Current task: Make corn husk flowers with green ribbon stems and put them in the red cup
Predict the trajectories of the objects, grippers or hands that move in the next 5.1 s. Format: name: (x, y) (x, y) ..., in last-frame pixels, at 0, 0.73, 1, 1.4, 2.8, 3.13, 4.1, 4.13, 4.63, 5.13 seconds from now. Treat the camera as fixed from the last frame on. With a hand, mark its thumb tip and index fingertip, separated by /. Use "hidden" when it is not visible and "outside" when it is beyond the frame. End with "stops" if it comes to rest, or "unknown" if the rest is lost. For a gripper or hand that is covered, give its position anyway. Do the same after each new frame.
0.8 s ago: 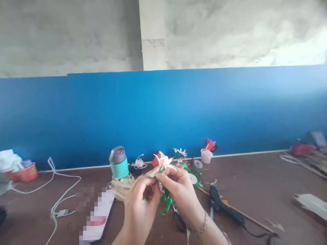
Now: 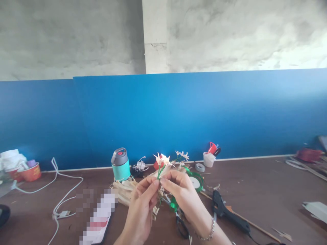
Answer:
corn husk flower sprig with green stem: (161, 165) (167, 169) (165, 171) (164, 172) (163, 167) (163, 166) (149, 158) (148, 158) (161, 177) (157, 168)
green satin ribbon strip: (173, 203) (172, 200) (168, 195) (166, 196) (173, 195) (171, 195) (161, 185) (160, 184) (158, 208) (160, 200)
left hand: (159, 178)/(159, 185) (165, 183)/(162, 190) (165, 183)/(162, 190) (160, 188)/(159, 191) (162, 182)/(158, 190) (162, 183)/(160, 187) (150, 173)/(149, 181) (149, 172)/(147, 180) (154, 191)/(149, 192) (154, 181)/(149, 186)
right hand: (161, 179)/(163, 187) (160, 178)/(163, 184) (158, 179)/(163, 186) (159, 178)/(163, 185) (163, 173)/(167, 177) (164, 173)/(167, 176) (162, 168)/(159, 170) (165, 169)/(162, 170) (159, 193)/(157, 199) unknown

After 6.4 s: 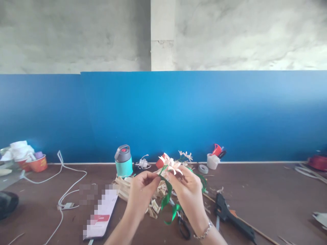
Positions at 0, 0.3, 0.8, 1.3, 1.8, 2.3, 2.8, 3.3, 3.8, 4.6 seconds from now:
corn husk flower sprig with green stem: (165, 166) (159, 162) (155, 163) (146, 156) (166, 166) (167, 169) (168, 169) (164, 165) (168, 169) (164, 165)
green satin ribbon strip: (167, 196) (162, 189) (160, 195) (155, 181) (171, 199) (170, 206) (171, 214) (171, 198) (172, 203) (171, 204)
left hand: (162, 177)/(160, 179) (154, 172)/(152, 173) (154, 171)/(151, 175) (146, 167)/(144, 169) (164, 184)/(159, 186) (164, 184)/(161, 188) (161, 183)/(161, 187) (162, 180)/(158, 184) (167, 188)/(162, 188) (165, 179)/(163, 188)
right hand: (166, 172)/(166, 170) (169, 172)/(168, 174) (160, 185)/(158, 184) (167, 203)/(162, 207) (162, 178)/(162, 181) (160, 176)/(162, 180) (161, 175)/(162, 181) (162, 176)/(159, 170) (163, 180)/(163, 182) (162, 177)/(165, 182)

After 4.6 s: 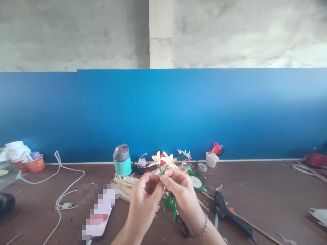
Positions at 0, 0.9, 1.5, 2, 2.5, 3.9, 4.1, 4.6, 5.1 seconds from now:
corn husk flower sprig with green stem: (162, 164) (157, 161) (157, 160) (142, 154) (145, 153) (162, 163) (163, 163) (162, 162) (160, 161)
green satin ribbon strip: (170, 203) (169, 199) (172, 199) (154, 183) (159, 182) (170, 193) (170, 193) (170, 194) (174, 201)
single corn husk flower: hidden hidden hidden hidden (149, 239) (175, 170) (174, 170) (174, 169) (170, 164)
left hand: (164, 178)/(162, 187) (159, 176)/(156, 179) (158, 176)/(154, 183) (145, 166)/(143, 168) (148, 167)/(146, 171) (162, 179)/(161, 182) (162, 180)/(162, 182) (162, 179)/(161, 181) (161, 176)/(160, 178)
right hand: (161, 176)/(163, 181) (159, 176)/(158, 172) (160, 179)/(162, 180) unknown

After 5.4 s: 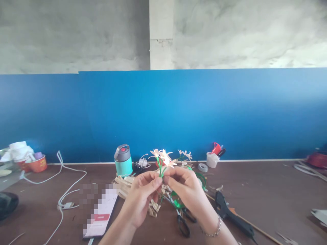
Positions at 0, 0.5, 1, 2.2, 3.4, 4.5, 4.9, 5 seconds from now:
corn husk flower sprig with green stem: (161, 161) (164, 164) (166, 165) (167, 165) (163, 167) (160, 166) (166, 162) (166, 162)
green satin ribbon strip: (176, 200) (181, 207) (179, 205) (176, 203) hidden (160, 179) (165, 179) (165, 179)
single corn husk flower: (170, 163) (170, 166) (173, 171) (170, 163) (156, 166) (147, 170) (154, 162) (153, 161)
left hand: (163, 177)/(160, 184) (166, 184)/(160, 189) (163, 190)/(166, 188) (163, 177)/(161, 182) (157, 177)/(157, 180) (156, 173)/(156, 174) (164, 175)/(164, 176) (165, 175)/(164, 179)
right hand: (163, 177)/(163, 180) (164, 183)/(165, 183) (164, 187)/(165, 188) (163, 176)/(164, 181) (161, 180)/(157, 185) (161, 178)/(157, 178) (165, 173)/(164, 177) (165, 173)/(164, 177)

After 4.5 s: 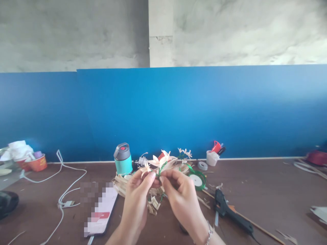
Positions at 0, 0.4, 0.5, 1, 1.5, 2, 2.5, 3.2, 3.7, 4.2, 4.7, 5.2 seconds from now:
corn husk flower sprig with green stem: (160, 164) (166, 160) (166, 160) (164, 160) (163, 162) (165, 161) (164, 160) (166, 159) (165, 159) (169, 161) stops
green satin ribbon strip: (160, 177) (164, 177) (164, 177) (162, 176) (159, 174) (163, 176) (162, 176) (163, 177) (178, 201) (180, 199) (181, 201) (177, 205)
single corn husk flower: (146, 168) (153, 160) (153, 160) (152, 160) (151, 162) (156, 157) (155, 158) (159, 155) (162, 152) (170, 157) (179, 161) (178, 162)
left hand: (156, 171)/(155, 173) (164, 173)/(164, 175) (164, 173)/(163, 177) (161, 172)/(160, 176) (158, 172)/(157, 177) (163, 180)/(160, 177) (160, 180)/(162, 180) (160, 179)/(163, 177) (161, 175)/(160, 180) (166, 182)/(161, 187) (167, 185)/(166, 189) (158, 181)/(163, 177)
right hand: (161, 177)/(156, 177) (165, 172)/(164, 175) (164, 172)/(163, 175) (163, 174)/(161, 176) (160, 177)/(156, 178) (165, 172)/(163, 175) (163, 172)/(162, 175) (164, 171)/(163, 175) (163, 172)/(163, 175) (166, 177)/(168, 178) (167, 177)/(168, 179) (162, 172)/(162, 176)

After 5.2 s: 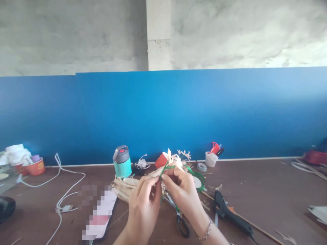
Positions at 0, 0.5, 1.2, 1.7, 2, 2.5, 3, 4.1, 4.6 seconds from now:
corn husk flower sprig with green stem: (170, 163) (168, 163) (170, 164) (169, 165) (171, 168) (164, 167) (162, 165) (172, 173) (162, 169)
green satin ribbon strip: (176, 207) (161, 199) (179, 209) (177, 209) (176, 200) (177, 208) (175, 195) (175, 206) (171, 199)
single corn husk flower: (177, 164) (174, 163) (175, 161) (175, 166) (175, 171) (170, 172) (168, 166) (174, 178) (158, 171)
left hand: (158, 184)/(162, 179) (158, 178)/(159, 179) (160, 179)/(157, 184) (158, 175)/(154, 185) (161, 180)/(160, 183) (164, 184)/(161, 187) (162, 181)/(157, 188) (167, 195)/(162, 194) (163, 188)/(160, 192)
right hand: (162, 175)/(161, 179) (160, 175)/(159, 178) (161, 176)/(164, 179) (160, 177)/(159, 176) (163, 178)/(161, 175) (160, 176)/(162, 182) (162, 177)/(162, 177) (168, 186)/(164, 186) (161, 181)/(163, 183)

